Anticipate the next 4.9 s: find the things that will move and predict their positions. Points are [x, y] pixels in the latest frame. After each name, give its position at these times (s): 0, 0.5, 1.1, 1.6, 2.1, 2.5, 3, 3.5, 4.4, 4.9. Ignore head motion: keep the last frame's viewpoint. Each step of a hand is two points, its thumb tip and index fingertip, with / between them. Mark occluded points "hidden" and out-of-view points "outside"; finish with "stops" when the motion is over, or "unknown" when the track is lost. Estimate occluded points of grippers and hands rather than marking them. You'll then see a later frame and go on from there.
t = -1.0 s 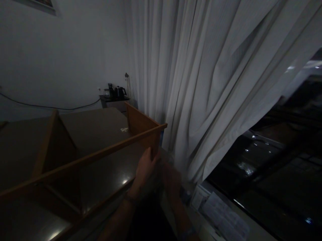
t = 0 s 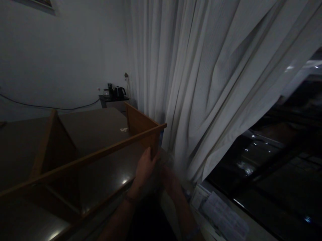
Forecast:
right hand: [167, 167]/[160, 168] [163, 171]/[162, 167] [164, 170]/[160, 167] [166, 164]/[164, 163] [163, 171]/[160, 165] [164, 169]/[162, 165] [163, 170]/[160, 166] [165, 171]/[162, 168] [164, 172]/[162, 167] [166, 165]/[165, 162]

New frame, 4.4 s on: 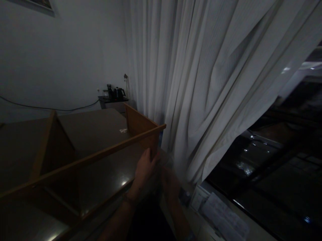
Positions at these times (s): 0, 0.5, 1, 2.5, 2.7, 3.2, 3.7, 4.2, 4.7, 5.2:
right hand: [163, 173]/[162, 167] [166, 166]/[165, 163] [164, 168]/[161, 167] [166, 168]/[160, 170] [165, 169]/[162, 167] [164, 170]/[162, 168] [163, 170]/[159, 169] [164, 173]/[160, 166] [164, 170]/[162, 166] [164, 170]/[162, 167]

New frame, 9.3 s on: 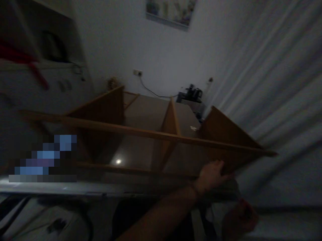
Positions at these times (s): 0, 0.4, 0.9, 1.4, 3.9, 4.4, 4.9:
right hand: [243, 203]/[248, 200] outside outside outside unknown

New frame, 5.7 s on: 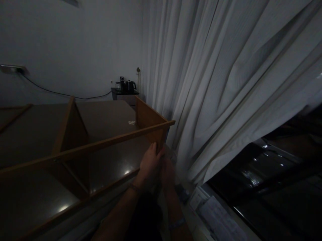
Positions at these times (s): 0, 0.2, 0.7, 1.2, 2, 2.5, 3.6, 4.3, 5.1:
left hand: [163, 149]/[158, 144] [163, 149]/[158, 144] [163, 149]/[159, 146] [163, 148]/[159, 146] [163, 149]/[159, 146] [162, 149]/[158, 145] [158, 152]/[155, 151] [157, 152]/[153, 153] [162, 150]/[158, 149]
right hand: [164, 161]/[160, 160] [164, 161]/[160, 161] [165, 160]/[162, 158] [166, 159]/[163, 156] [169, 160]/[165, 161] [180, 159]/[178, 155] [167, 149]/[165, 150] [167, 149]/[165, 150] [172, 155]/[169, 157]

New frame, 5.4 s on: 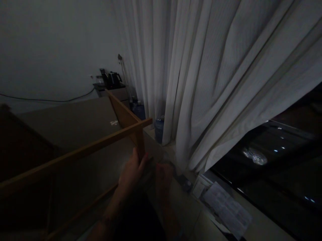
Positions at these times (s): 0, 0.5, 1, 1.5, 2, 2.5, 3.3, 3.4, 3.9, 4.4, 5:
left hand: [147, 153]/[144, 152] [146, 154]/[141, 148] [147, 154]/[141, 147] [146, 154]/[141, 147] [147, 154]/[142, 148] [147, 154]/[142, 146] stops
right hand: [159, 166]/[156, 168] [158, 167]/[157, 166] [156, 168]/[155, 168] [153, 169]/[152, 164] [151, 174]/[149, 168] [152, 174]/[149, 166] [156, 168]/[155, 167] [155, 170]/[155, 170] unknown

